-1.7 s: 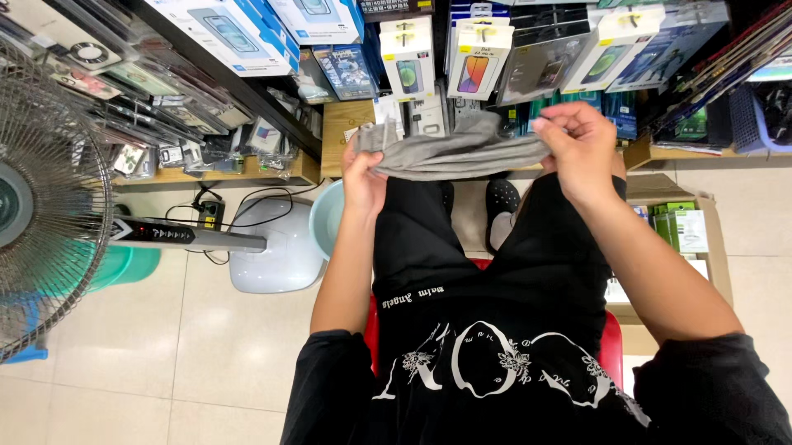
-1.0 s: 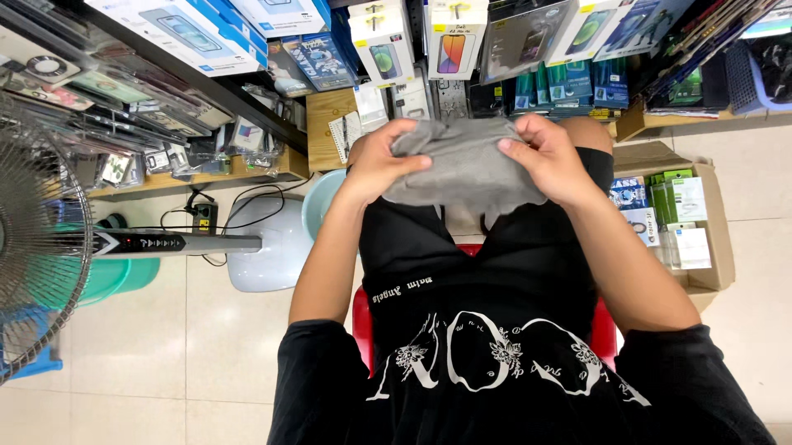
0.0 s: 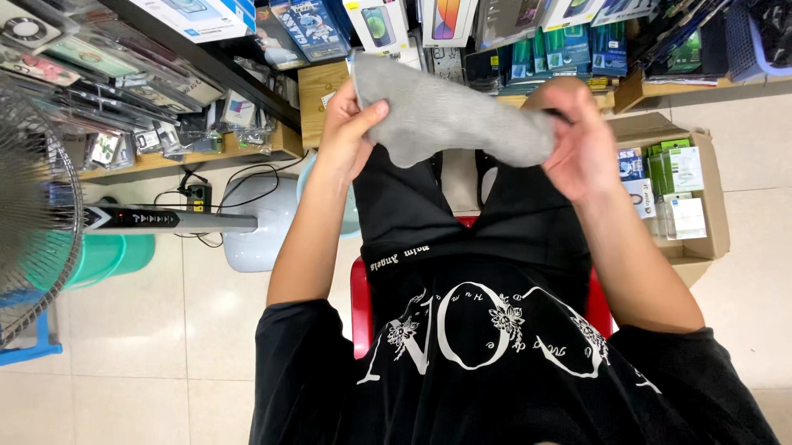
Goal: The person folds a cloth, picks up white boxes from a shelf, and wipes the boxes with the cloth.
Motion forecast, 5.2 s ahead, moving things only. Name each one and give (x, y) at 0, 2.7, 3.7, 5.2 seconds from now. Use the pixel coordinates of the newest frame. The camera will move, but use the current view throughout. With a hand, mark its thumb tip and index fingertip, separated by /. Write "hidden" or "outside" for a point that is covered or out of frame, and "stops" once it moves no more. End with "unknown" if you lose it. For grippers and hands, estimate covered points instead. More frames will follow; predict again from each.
grey cloth: (448, 117) (474, 9) (446, 137) (453, 200)
left hand: (391, 108)/(388, 76) outside (430, 116)/(430, 92) (428, 189)/(405, 193)
right hand: (570, 99)/(542, 99) outside (482, 122)/(470, 99) (507, 223)/(513, 204)

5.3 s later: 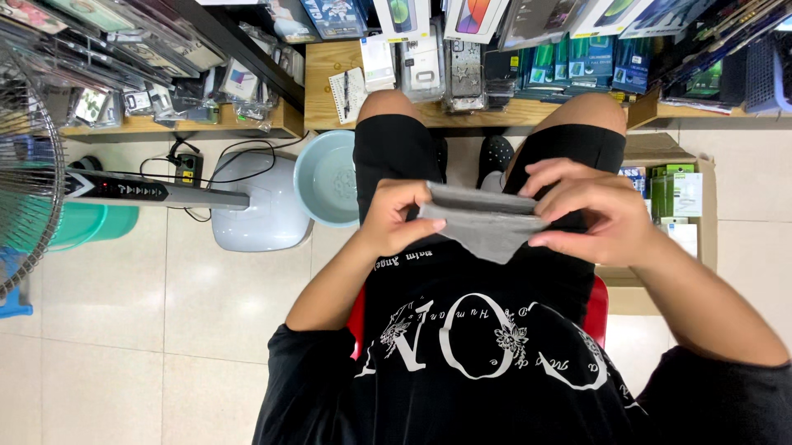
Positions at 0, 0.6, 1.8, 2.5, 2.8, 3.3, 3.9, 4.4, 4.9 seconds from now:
grey cloth: (485, 222) (467, 202) (497, 129) (508, 99) (502, 104) (493, 102) (540, 133) (548, 152) (528, 164)
white charger box: (377, 62) (377, 62) (377, 62) (377, 62) (373, 51) (340, 90) (481, 117) (481, 154) (475, 159)
left hand: (446, 219)/(417, 217) (450, 172)/(430, 183) (444, 79)/(440, 101) (361, 77)/(349, 69) (396, 72)/(352, 54) (357, 124)/(315, 90) (469, 159)/(431, 111) (484, 197)/(472, 126) (484, 200)/(468, 131)
right hand: (532, 247)/(544, 223) (506, 170)/(482, 168) (527, 104)/(471, 104) (557, 89)/(526, 74) (546, 84)/(522, 77) (538, 79)/(508, 72) (531, 150)/(531, 118) (550, 174)/(548, 145) (525, 188)/(522, 152)

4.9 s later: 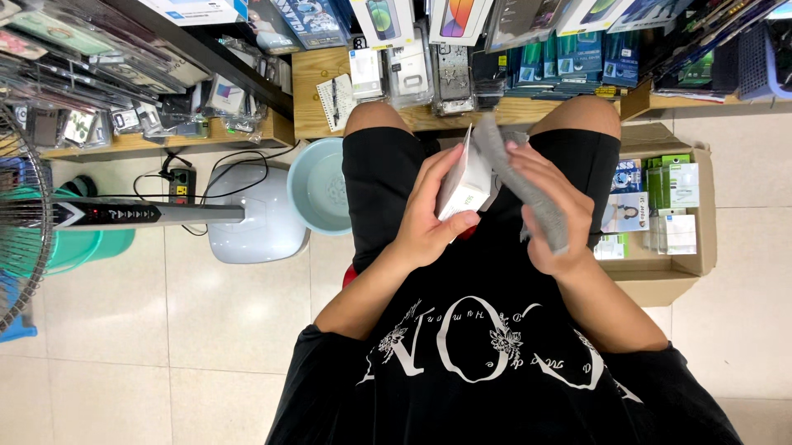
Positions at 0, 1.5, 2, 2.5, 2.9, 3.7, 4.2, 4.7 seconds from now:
grey cloth: (520, 183) (487, 200) (516, 172) (464, 170) (440, 216) (445, 175) (504, 213) (484, 172)
white charger box: (465, 180) (457, 239) (457, 203) (433, 220) (418, 145) (425, 120) (402, 149) (441, 183)
left hand: (478, 217)/(458, 147) (446, 219)/(460, 174) (421, 187)/(446, 154) (422, 175)/(441, 144) (386, 135)/(426, 115) (390, 155)/(427, 132) (362, 141)/(387, 106) (401, 172)/(425, 133)
right hand: (518, 208)/(513, 170) (480, 226)/(467, 195) (526, 174)/(513, 158) (442, 229)/(435, 171) (443, 277)/(419, 242) (419, 250)/(405, 199) (546, 206)/(542, 196) (466, 226)/(481, 157)

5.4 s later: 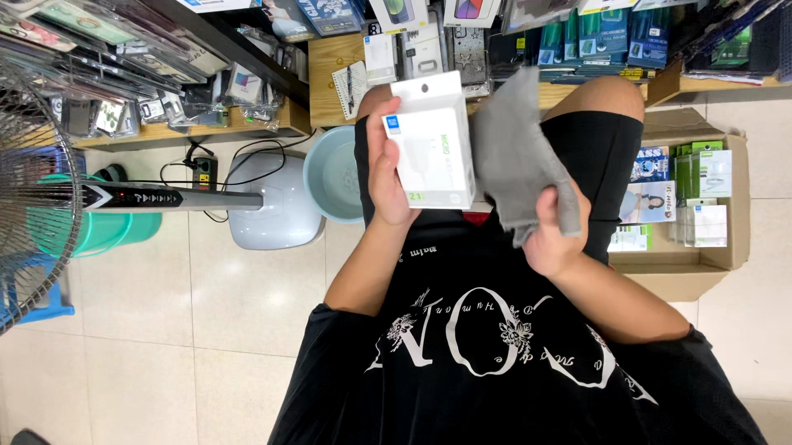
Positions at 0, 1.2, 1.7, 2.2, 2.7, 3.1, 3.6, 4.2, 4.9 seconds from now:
grey cloth: (520, 155) (547, 184) (457, 172) (504, 216) (523, 189) (534, 137) (453, 204) (517, 180) (470, 202)
white charger box: (429, 143) (431, 142) (426, 136) (442, 159) (434, 193) (441, 210) (408, 185) (406, 170) (408, 163)
left hand: (385, 141)/(390, 100) (392, 145)/(367, 87) (411, 142)/(410, 86) (433, 161)/(414, 96) (425, 197)/(410, 151) (439, 204)/(418, 173) (423, 179)/(402, 161) (397, 151)/(385, 136) (381, 127)/(387, 124)
right hand: (533, 192)/(543, 167) (558, 212)/(566, 191) (436, 229)/(435, 177) (504, 214)/(497, 178) (560, 212)/(556, 154) (561, 149)/(562, 97) (451, 253)/(448, 206) (550, 179)/(542, 154) (465, 221)/(460, 190)

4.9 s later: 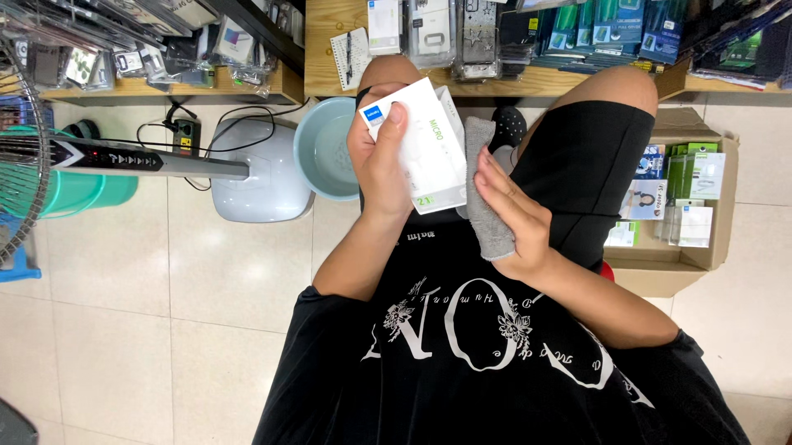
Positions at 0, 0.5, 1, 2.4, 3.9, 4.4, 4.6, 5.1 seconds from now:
grey cloth: (483, 192) (495, 171) (481, 190) (457, 180) (517, 176) (578, 221) (618, 157) (512, 150)
white charger box: (421, 146) (443, 168) (411, 137) (427, 102) (454, 128) (450, 145) (485, 185) (454, 219)
left hand: (395, 104)/(401, 101) (432, 129)/(439, 122) (386, 99)/(390, 91) (385, 75)/(392, 60) (411, 142)/(430, 79) (406, 125)/(468, 96) (440, 148)/(521, 135) (449, 145)/(498, 130)
right hand: (475, 211)/(474, 178) (489, 203)/(486, 154) (466, 217)/(476, 172) (441, 217)/(441, 186) (516, 188)/(533, 152) (645, 246)/(638, 214) (626, 228)/(650, 162) (478, 256)/(454, 180)

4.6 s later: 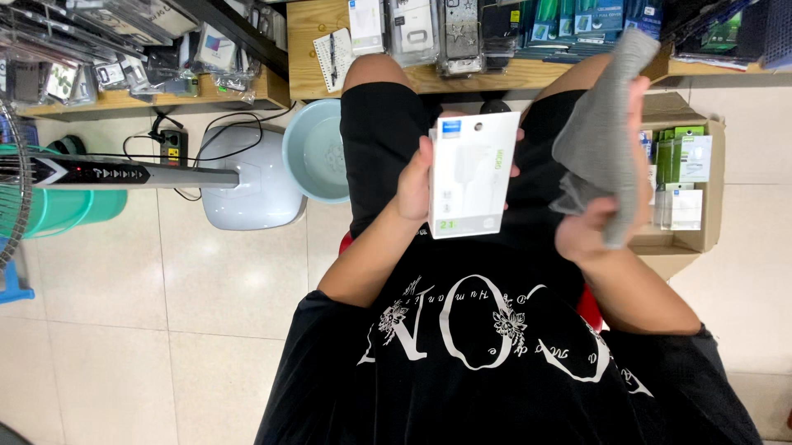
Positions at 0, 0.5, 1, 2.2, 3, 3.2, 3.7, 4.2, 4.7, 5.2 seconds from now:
grey cloth: (600, 138) (495, 137) (467, 216) (558, 155) (509, 154) (509, 146) (502, 170) (513, 118) (455, 133) (446, 179)
white charger box: (471, 174) (443, 211) (458, 128) (450, 200) (424, 211) (428, 204) (426, 200) (452, 166) (448, 192) (473, 129)
left hand: (424, 139)/(505, 123) (433, 137)/(481, 119) (404, 96)/(474, 85) (428, 178)/(501, 168) (386, 192)/(453, 163) (396, 183)/(467, 154) (407, 192)/(449, 145) (422, 138)/(449, 113) (427, 135)/(467, 127) (428, 104)/(482, 111)
right hand: (612, 209)/(632, 141) (467, 245)/(439, 170) (465, 264)/(427, 248) (530, 125)/(517, 109) (537, 140)/(560, 68) (544, 121)/(576, 64) (506, 175)/(518, 170) (494, 173)/(512, 164) (451, 180)/(459, 108) (446, 222)/(417, 195)

